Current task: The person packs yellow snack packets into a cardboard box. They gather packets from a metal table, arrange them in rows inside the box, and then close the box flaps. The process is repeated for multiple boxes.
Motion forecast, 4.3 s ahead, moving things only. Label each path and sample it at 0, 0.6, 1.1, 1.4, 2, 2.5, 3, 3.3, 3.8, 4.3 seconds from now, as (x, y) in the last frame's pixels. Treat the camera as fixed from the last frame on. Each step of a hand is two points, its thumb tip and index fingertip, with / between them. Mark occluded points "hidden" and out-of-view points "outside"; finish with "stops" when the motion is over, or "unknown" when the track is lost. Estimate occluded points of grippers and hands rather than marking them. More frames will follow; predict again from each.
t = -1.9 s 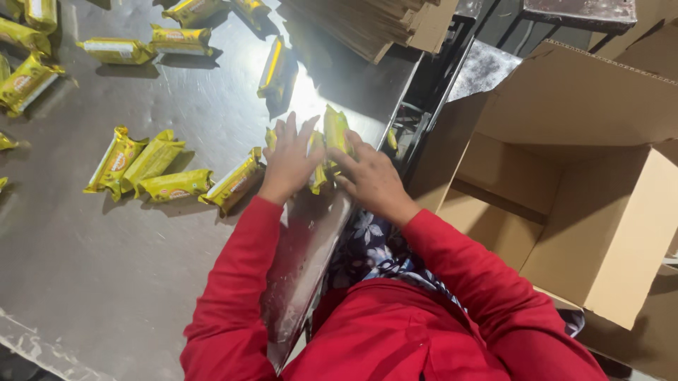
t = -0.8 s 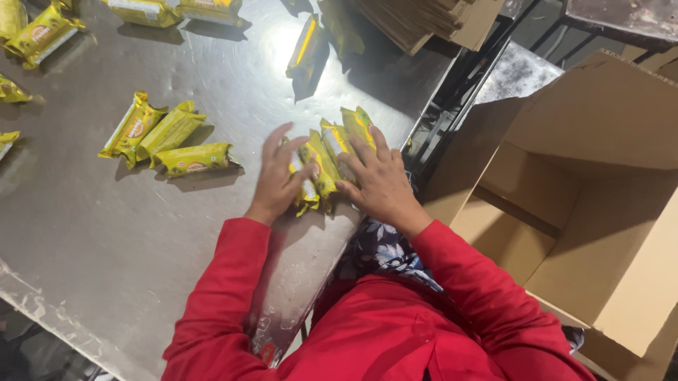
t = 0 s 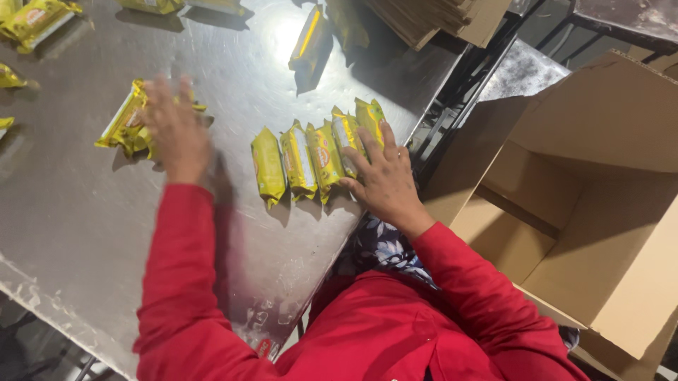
row of yellow snack packets: (318, 157) (314, 157) (307, 154) (308, 151) (325, 154) (532, 173) (503, 232) (488, 225) (476, 226) (505, 237)
open cardboard box: (561, 217) (561, 217) (561, 217) (561, 217) (561, 217) (561, 217) (561, 217) (600, 184) (559, 193) (580, 196)
left hand: (209, 123)/(193, 87) (264, 165)/(234, 126) (284, 201)/(270, 131) (296, 202)/(283, 131) (308, 202)/(293, 134) (501, 199)/(530, 136) (470, 238)/(502, 206) (464, 258)/(475, 243) (448, 244)/(466, 246) (474, 250)/(498, 232)
right hand: (342, 183)/(346, 151) (341, 190)/(350, 141) (350, 190)/(320, 123) (341, 191)/(312, 113) (347, 174)/(331, 122) (538, 207)/(585, 155) (515, 258)/(537, 215) (523, 241)/(538, 212) (487, 229)/(499, 202) (454, 218)/(459, 194)

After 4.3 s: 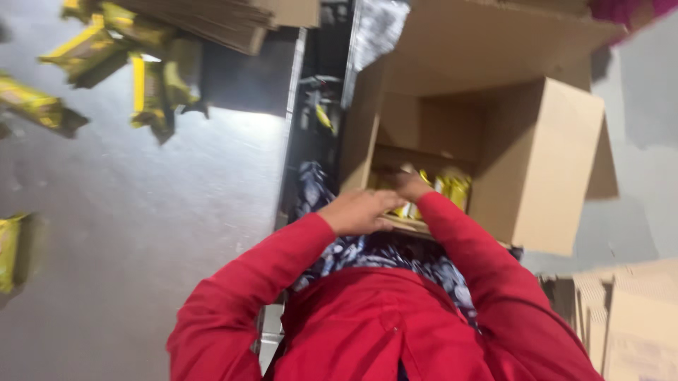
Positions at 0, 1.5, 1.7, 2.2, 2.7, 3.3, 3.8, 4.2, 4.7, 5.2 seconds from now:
row of yellow snack packets: hidden (213, 109) (213, 115) (192, 157) (187, 182) (178, 184) (177, 181) (166, 193) (173, 187) (176, 191)
left hand: (392, 227)/(406, 201) (148, 48)/(119, 32) (166, 117)/(139, 97) (170, 173)/(162, 154) (167, 211)/(127, 178) (163, 210)/(121, 189) (87, 152)/(71, 119) (133, 233)/(92, 214) (178, 244)/(129, 178) (193, 238)/(144, 180)
right hand: (380, 196)/(375, 171) (207, 160)/(196, 135) (208, 160)/(197, 138) (189, 215)/(181, 171) (206, 222)/(179, 185) (204, 219)/(179, 180) (213, 215)/(190, 174) (210, 221)/(185, 178) (220, 200)/(173, 143) (220, 210)/(175, 153)

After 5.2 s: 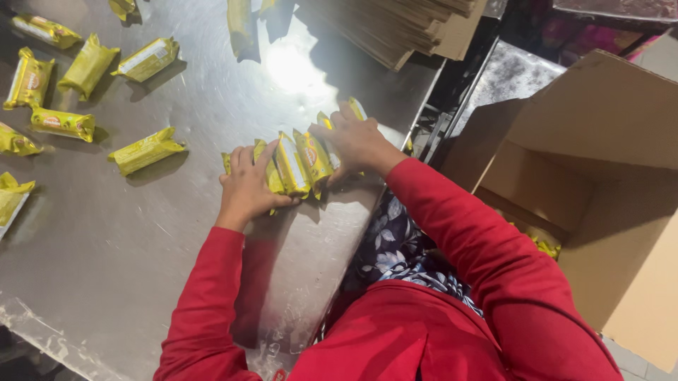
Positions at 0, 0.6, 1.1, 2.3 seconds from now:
row of yellow snack packets: (299, 161) (362, 165) (571, 172) (520, 194)
left hand: (296, 206)/(276, 142) (340, 208)/(340, 145) (520, 189)/(576, 143) (520, 196)/(525, 167)
right hand: (330, 190)/(311, 127) (390, 196)/(384, 130) (577, 215)/(618, 161) (518, 203)/(541, 190)

